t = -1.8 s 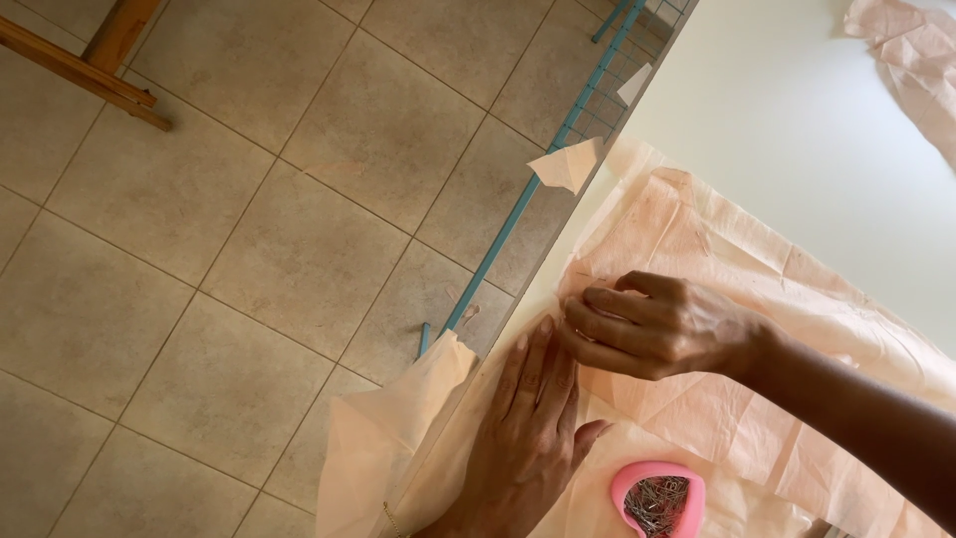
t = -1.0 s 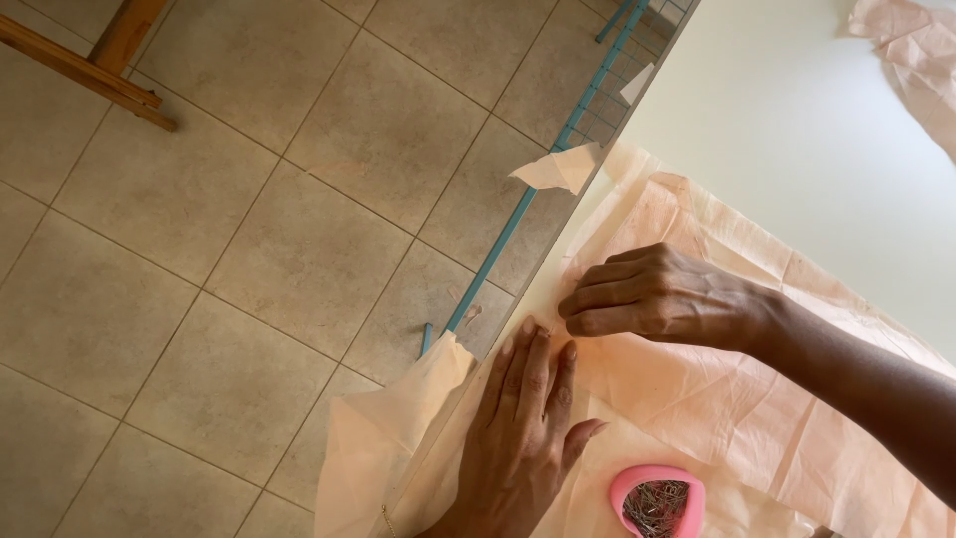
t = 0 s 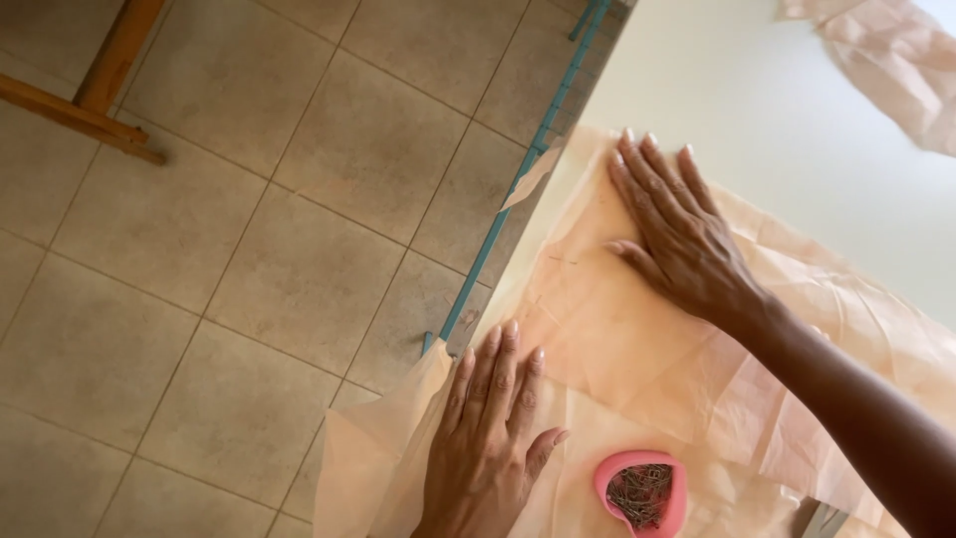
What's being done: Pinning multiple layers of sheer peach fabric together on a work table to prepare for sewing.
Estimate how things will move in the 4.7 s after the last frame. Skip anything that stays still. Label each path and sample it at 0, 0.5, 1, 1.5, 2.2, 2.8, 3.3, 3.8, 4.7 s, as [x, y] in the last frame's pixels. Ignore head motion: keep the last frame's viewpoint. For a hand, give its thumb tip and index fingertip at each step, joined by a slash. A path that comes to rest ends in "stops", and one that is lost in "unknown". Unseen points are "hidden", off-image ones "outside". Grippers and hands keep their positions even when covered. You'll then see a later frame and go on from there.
metal straight pin: hidden hidden hidden hidden hidden [637, 514] [644, 525] [754, 320] [734, 312]
left hand: [570, 425]/[538, 348] [575, 420]/[544, 339] [575, 421]/[550, 345] [582, 402]/[569, 308] [585, 398]/[570, 306] [577, 391]/[577, 307] [665, 245]/[675, 171] [701, 289]/[715, 224] [719, 330]/[747, 269]
right hand: [610, 245]/[615, 156] [585, 321]/[576, 279] [608, 310]/[583, 286] [661, 514]/[651, 503] [652, 509]/[651, 502] [647, 519]/[644, 515] outside/[651, 537] [759, 339]/[761, 326] [739, 319]/[738, 310]

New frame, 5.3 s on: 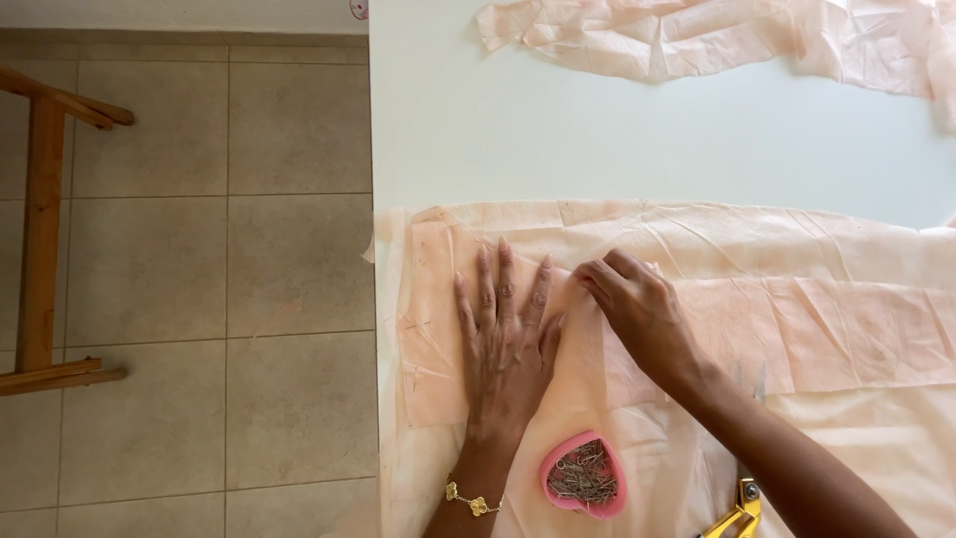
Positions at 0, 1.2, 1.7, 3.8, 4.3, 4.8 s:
left hand: [563, 312]/[549, 257] [563, 314]/[547, 260] [582, 324]/[558, 263] [500, 289]/[471, 230] [497, 273]/[471, 220] [498, 277]/[464, 224]
right hand: [582, 282]/[581, 277] [584, 281]/[589, 275] [588, 280]/[592, 280] outside [946, 280]/outside [945, 294]/outside

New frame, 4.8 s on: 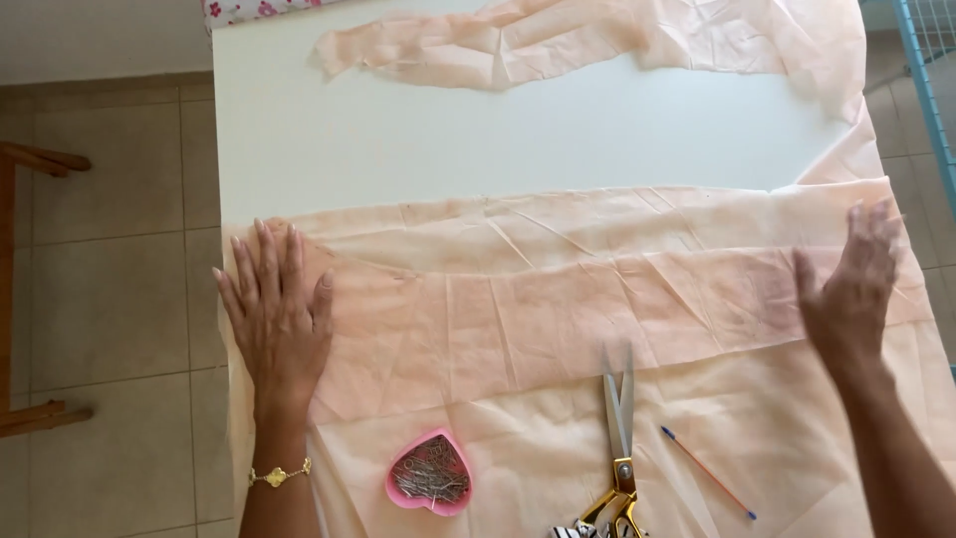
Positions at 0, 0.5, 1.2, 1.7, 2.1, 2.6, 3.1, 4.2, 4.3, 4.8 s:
gold-handled scissors: [623, 466] [636, 460] [652, 489] stops
left hand: [327, 276]/[290, 227] [323, 262]/[278, 215] outside/[293, 521] outside/[306, 534] [363, 509]/[357, 489] [401, 479]/[399, 469] [373, 501]/[371, 500] [411, 472]/[404, 467] [411, 469]/[401, 469] [413, 479]/[407, 475]
right hand: [799, 255]/[860, 205] [634, 467]/[640, 408] [425, 458]/[425, 454] [445, 448]/[426, 465] [426, 474]/[434, 472] [428, 473]/[437, 478] [387, 507]/[390, 502] [441, 473]/[436, 459] [427, 477]/[424, 461] [425, 485]/[421, 481]

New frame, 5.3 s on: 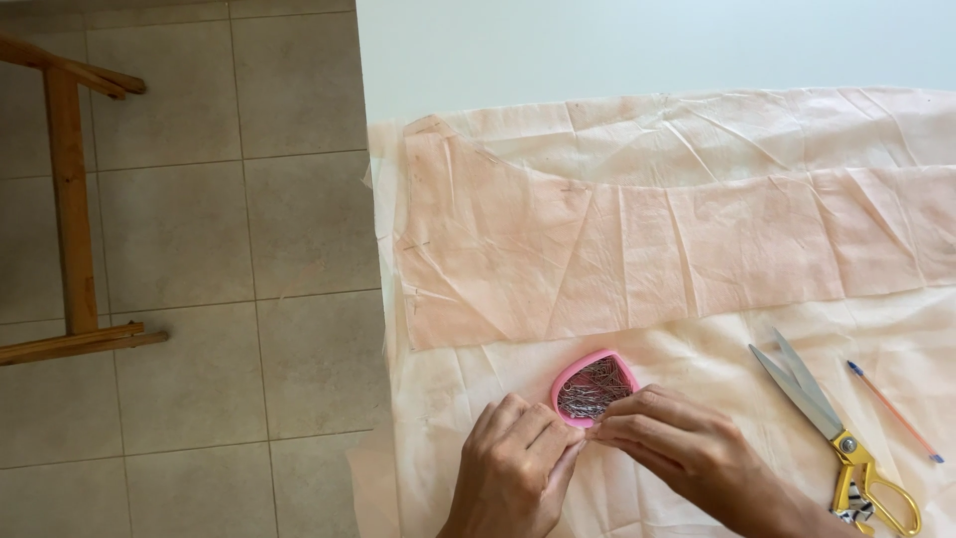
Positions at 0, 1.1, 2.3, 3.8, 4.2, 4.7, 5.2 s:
pink heart-shaped pin dish: [593, 389] [593, 389] [593, 389] [593, 389] [594, 397] [656, 419] [673, 407]
metal straight pin: [587, 433] [693, 200] [690, 200] [678, 199] stops
left hand: [581, 433]/[570, 437] [630, 264]/[641, 194] [668, 270]/[687, 200] [502, 224]/[476, 154] [488, 325]/[464, 258] [492, 332]/[460, 263] [545, 492]/[534, 412]
right hand: [611, 442]/[594, 435] [705, 202]/[711, 192] [720, 191]/[710, 197] [778, 265]/[811, 196] [606, 435]/[606, 423] [676, 471]/[668, 449] [634, 473]/[600, 452]

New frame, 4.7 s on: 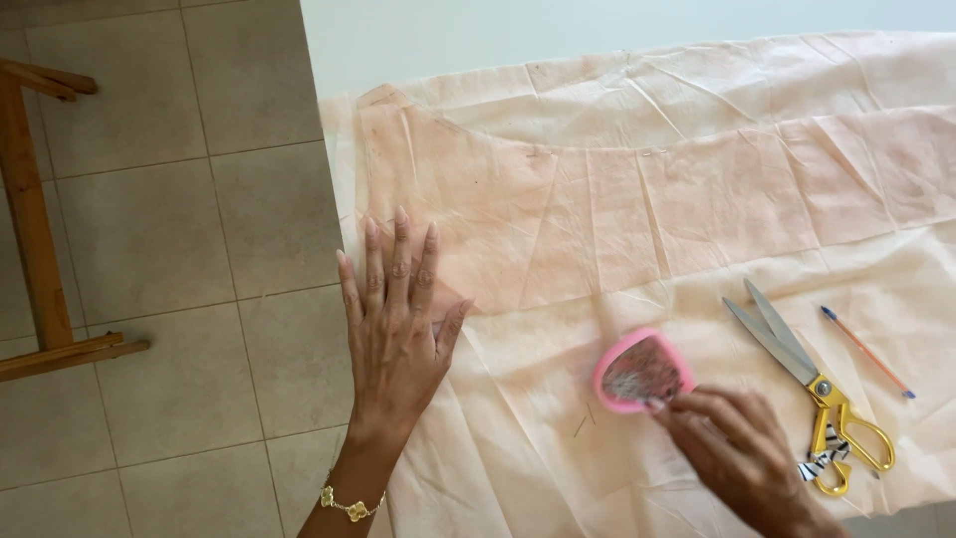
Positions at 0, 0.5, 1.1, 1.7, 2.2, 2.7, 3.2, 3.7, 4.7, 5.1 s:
pink heart-shaped pin dish: [642, 372] [659, 358] stops
metal straight pin: [590, 415] hidden hidden [589, 427] [558, 485] [557, 448] [510, 298] [511, 299] [490, 301] [482, 293]
left hand: [472, 298]/[433, 228] [537, 454]/[520, 375] [518, 520]/[497, 459] [536, 486]/[531, 434] [572, 471]/[573, 475] [553, 448]/[552, 435] [485, 322]/[481, 265] [476, 375]/[477, 300] [485, 368]/[486, 304] [477, 365]/[468, 299]
right hand: [665, 422]/[655, 400] [623, 426]/[588, 409] [582, 405]/[589, 400] [594, 421]/[599, 421] [563, 478]/[571, 479] [585, 458]/[566, 451] [521, 298]/[529, 299] [527, 297]/[540, 302] [503, 301]/[516, 303] [548, 288]/[539, 270]

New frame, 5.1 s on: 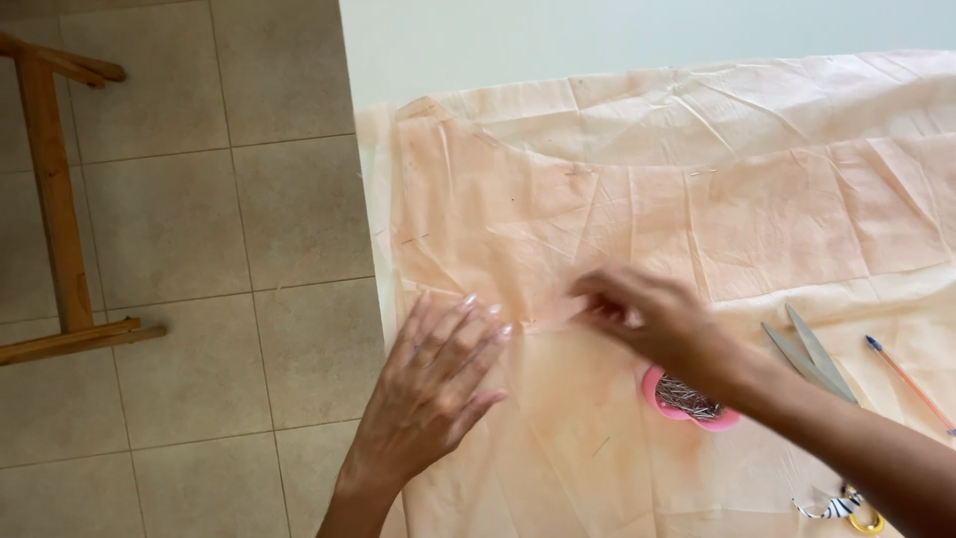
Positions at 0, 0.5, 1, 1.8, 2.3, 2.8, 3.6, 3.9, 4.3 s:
metal straight pin: [600, 447] [600, 447] [606, 458] [614, 476] [617, 476] [679, 332] [656, 312] [648, 313] [657, 318]
left hand: [512, 393]/[506, 328] [507, 283]/[495, 213] [515, 286]/[496, 214] [513, 287]/[496, 217] [542, 325]/[546, 256] [641, 388]/[639, 307] [645, 393]/[649, 311] [646, 388]/[647, 315] [667, 393]/[664, 318]
right hand: [584, 316]/[577, 298] [734, 268]/[759, 186] [621, 469]/[604, 451] [624, 483]/[626, 487] [645, 488]/[637, 483] [714, 340]/[709, 337] [700, 316]/[683, 311] [684, 307]/[679, 307] [688, 303]/[686, 310]

